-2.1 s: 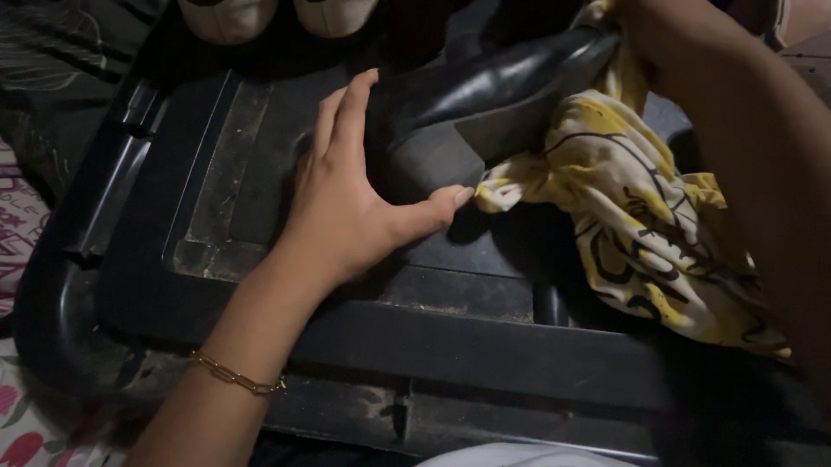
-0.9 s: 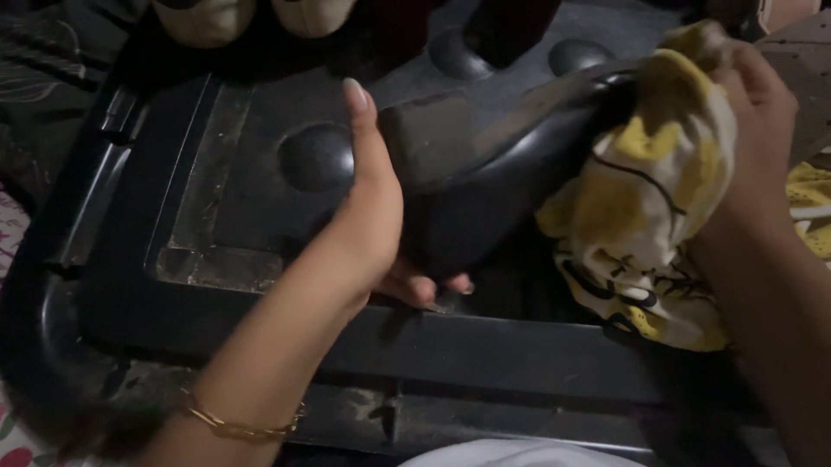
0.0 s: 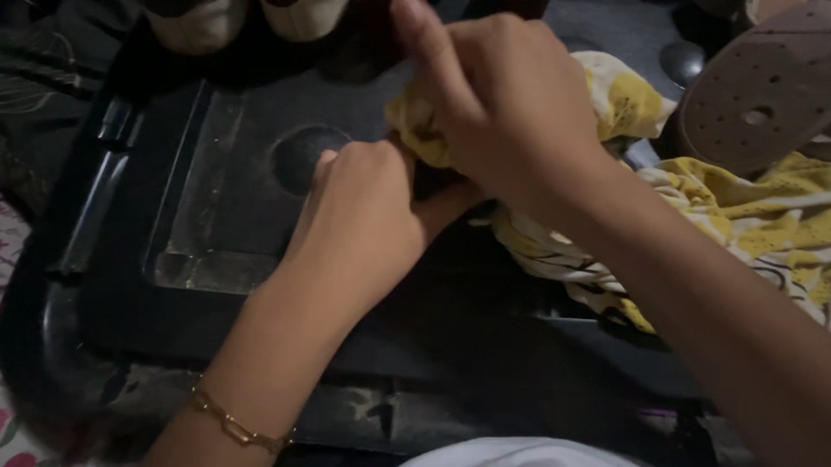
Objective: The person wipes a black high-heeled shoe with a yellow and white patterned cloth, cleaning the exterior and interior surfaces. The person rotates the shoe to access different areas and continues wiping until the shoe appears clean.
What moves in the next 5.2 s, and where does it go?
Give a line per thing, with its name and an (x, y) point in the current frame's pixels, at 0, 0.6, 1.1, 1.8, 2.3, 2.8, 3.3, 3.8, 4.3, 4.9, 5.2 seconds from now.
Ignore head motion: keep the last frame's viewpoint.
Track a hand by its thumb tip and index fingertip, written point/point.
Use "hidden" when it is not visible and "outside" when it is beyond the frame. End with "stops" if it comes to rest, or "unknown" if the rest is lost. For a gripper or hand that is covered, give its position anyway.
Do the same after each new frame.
black high-heeled shoe: (435, 179) (464, 193) (461, 147) (427, 169) (554, 110) (470, 153) (565, 110) (403, 182) (538, 110) (457, 95) (447, 93)
yellow and white patterned cloth: (675, 214) (588, 239) (606, 213) (620, 237) (700, 242) (640, 228) (724, 248) (710, 248) (698, 246) (629, 240) (649, 224)
left hand: (481, 206)/(408, 196) (551, 222)/(426, 34) (457, 93)/(438, 88) (321, 88)/(299, 114) (429, 205)/(411, 139) (400, 138)/(418, 97) (436, 213)/(372, 56) (389, 271)/(292, 102) (377, 257)/(304, 104) (336, 24)/(343, 72) outside/(344, 65)
right hand: (407, 22)/(443, 108) (432, 9)/(428, 16) (457, 53)/(461, 36) (590, 52)/(586, 21) (415, 155)/(392, 101) (639, 93)/(653, 49) (434, 155)/(408, 132) (471, 147)/(443, 104) (399, 226)/(367, 166) (638, 170)/(631, 160) (672, 10)/(654, 36)

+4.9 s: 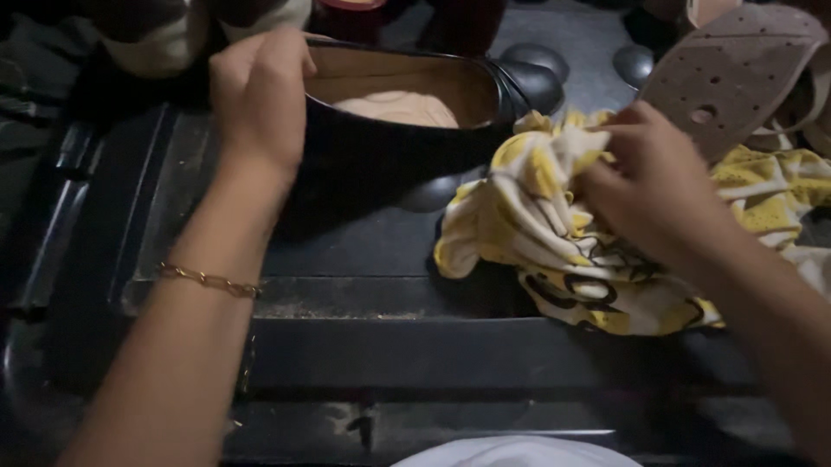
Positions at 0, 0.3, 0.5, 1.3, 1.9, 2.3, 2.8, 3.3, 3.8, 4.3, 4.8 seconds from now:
black high-heeled shoe: (415, 104) (407, 102) (397, 101) (438, 112) (373, 91) (368, 96) (369, 95) (370, 96) (379, 100) (376, 98) (380, 92)
yellow and white patterned cloth: (591, 233) (605, 218) (578, 238) (591, 241) (590, 227) (591, 223) (591, 223) (585, 229) (601, 235) (581, 229) (587, 241)
left hand: (292, 41)/(303, 87) (292, 17)/(304, 80) (294, 3)/(310, 75) outside/(339, 43) (481, 74)/(470, 90) (467, 76)/(466, 92) (476, 62)/(477, 99) (468, 65)/(476, 100) (466, 70)/(479, 111) (503, 89)/(482, 121) (511, 96)/(481, 121)
right hand: (594, 167)/(587, 158) (608, 17)/(596, 41) (469, 67)/(469, 60) (602, 184)/(596, 161) (503, 62)/(509, 58) (485, 78)/(501, 56) (491, 75)/(510, 63) (472, 83)/(488, 60) (580, 137)/(584, 115) (518, 82)/(523, 64) (536, 131)/(551, 107)

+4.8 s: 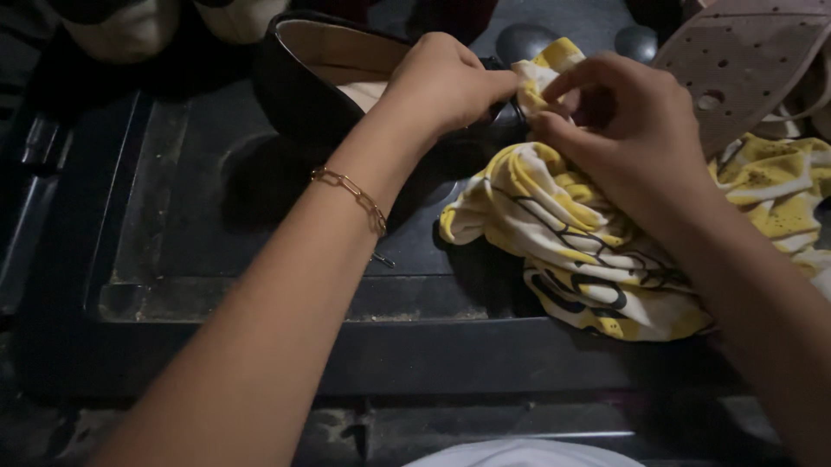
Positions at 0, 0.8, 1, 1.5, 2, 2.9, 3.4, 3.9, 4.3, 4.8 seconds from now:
black high-heeled shoe: (370, 80) (367, 79) (361, 74) (358, 73) (364, 77) (357, 73) (371, 84) (381, 144) (393, 155) (390, 147)
yellow and white patterned cloth: (591, 240) (591, 228) (589, 229) (600, 225) (600, 229) (598, 231) (597, 231) (609, 240) (598, 249) (604, 226)
left hand: (511, 84)/(479, 111) (498, 74)/(473, 107) (502, 69)/(479, 98) (500, 84)/(487, 108) (511, 63)/(489, 98) (515, 104)/(492, 113) (512, 106)/(489, 107) (515, 143)/(520, 118) (528, 141)/(526, 150) (471, 79)/(496, 118)
right hand: (537, 123)/(554, 96) (511, 72)/(520, 51) (516, 97)/(530, 66) (509, 70)/(519, 32) (540, 96)/(526, 53) (538, 85)/(531, 67) (512, 49)/(509, 54) (531, 38)/(512, 25) (559, 6)/(528, 52) (642, 80)/(626, 92)

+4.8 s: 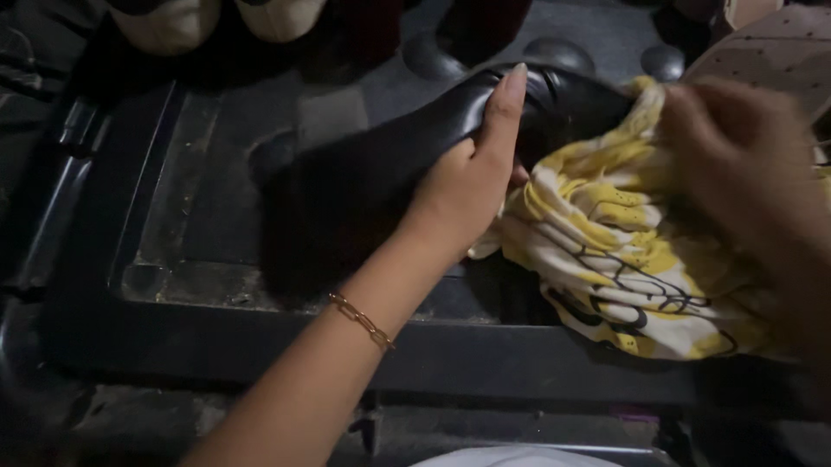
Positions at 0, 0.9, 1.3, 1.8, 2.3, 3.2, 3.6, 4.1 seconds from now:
black high-heeled shoe: (415, 149) (390, 152) (399, 151) (461, 81) (503, 69) (386, 173) (396, 155) (391, 155)
yellow and white patterned cloth: (623, 240) (614, 274) (610, 260) (652, 229) (616, 144) (596, 276) (600, 241) (617, 239)
left hand: (503, 86)/(520, 127) (514, 138)/(500, 98) (513, 141)/(508, 107) (505, 175)/(499, 127) (530, 175)/(524, 120) (509, 141)/(504, 129) (453, 82)/(509, 88) (471, 115)/(466, 120)
right hand: (671, 97)/(653, 109) (527, 93)/(464, 29) (540, 71)/(468, 20) (298, 172)/(231, 147) (344, 148)/(315, 129) (421, 55)/(394, 45) (581, 38)/(575, 34) (490, 51)/(488, 41)

